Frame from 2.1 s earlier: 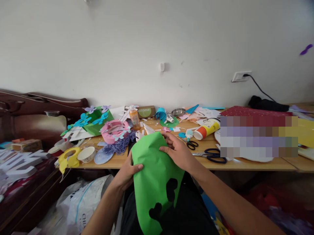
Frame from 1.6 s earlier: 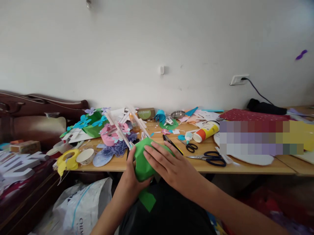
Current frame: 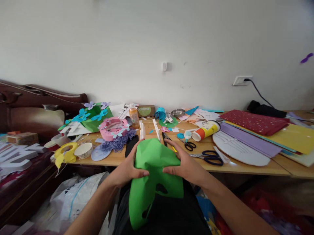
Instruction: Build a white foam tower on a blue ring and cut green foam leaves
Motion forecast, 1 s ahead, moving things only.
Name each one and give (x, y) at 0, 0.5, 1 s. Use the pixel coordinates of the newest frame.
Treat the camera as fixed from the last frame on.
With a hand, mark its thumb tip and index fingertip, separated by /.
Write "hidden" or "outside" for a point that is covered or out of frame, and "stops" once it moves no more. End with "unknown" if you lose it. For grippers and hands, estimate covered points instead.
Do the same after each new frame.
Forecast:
left hand: (149, 172)/(143, 140) (147, 164)/(146, 142) (144, 156)/(144, 142)
right hand: (163, 168)/(165, 141) (161, 169)/(170, 140) (177, 158)/(182, 140)

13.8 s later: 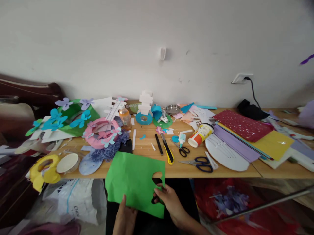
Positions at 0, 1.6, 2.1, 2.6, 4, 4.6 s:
green foam sheet with heart cutouts: (136, 183) (154, 167) (153, 171) stops
yellow utility knife: (168, 151) (169, 174) (162, 157) (157, 151) stops
left hand: (128, 194)/(129, 188) (140, 159)/(135, 151) (154, 165)/(152, 155) (151, 151)/(150, 145) stops
right hand: (156, 189)/(155, 188) (173, 182)/(171, 173) (166, 165)/(163, 154) (160, 160)/(158, 150) (159, 157)/(158, 148) (161, 160)/(156, 148)

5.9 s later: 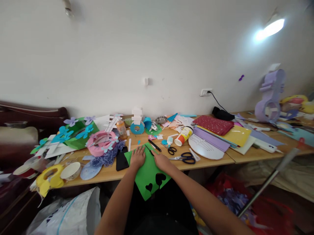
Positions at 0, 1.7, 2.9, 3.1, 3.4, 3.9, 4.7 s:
green foam sheet with heart cutouts: (148, 172) (147, 196) (149, 213) (150, 211) (152, 207) (151, 196) (154, 191)
left hand: (144, 153)/(144, 147) (133, 196)/(134, 188) (124, 194)/(128, 189) (125, 190)/(131, 190) (131, 192)/(126, 178) (127, 187)/(130, 187) (138, 193)/(138, 193)

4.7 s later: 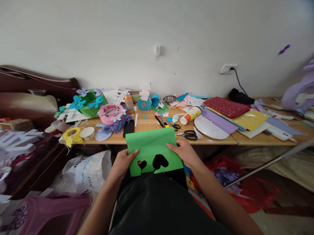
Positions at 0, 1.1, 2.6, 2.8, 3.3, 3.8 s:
green foam sheet with heart cutouts: (154, 151) (156, 152) (149, 141) stops
left hand: (140, 151)/(140, 152) (142, 152)/(143, 155) (149, 136)/(150, 130) (149, 137)/(150, 130) (149, 136)/(148, 129) (149, 136)/(144, 129)
right hand: (166, 144)/(166, 144) (169, 146)/(169, 146) (151, 134)/(150, 129) (151, 134)/(151, 129) stops

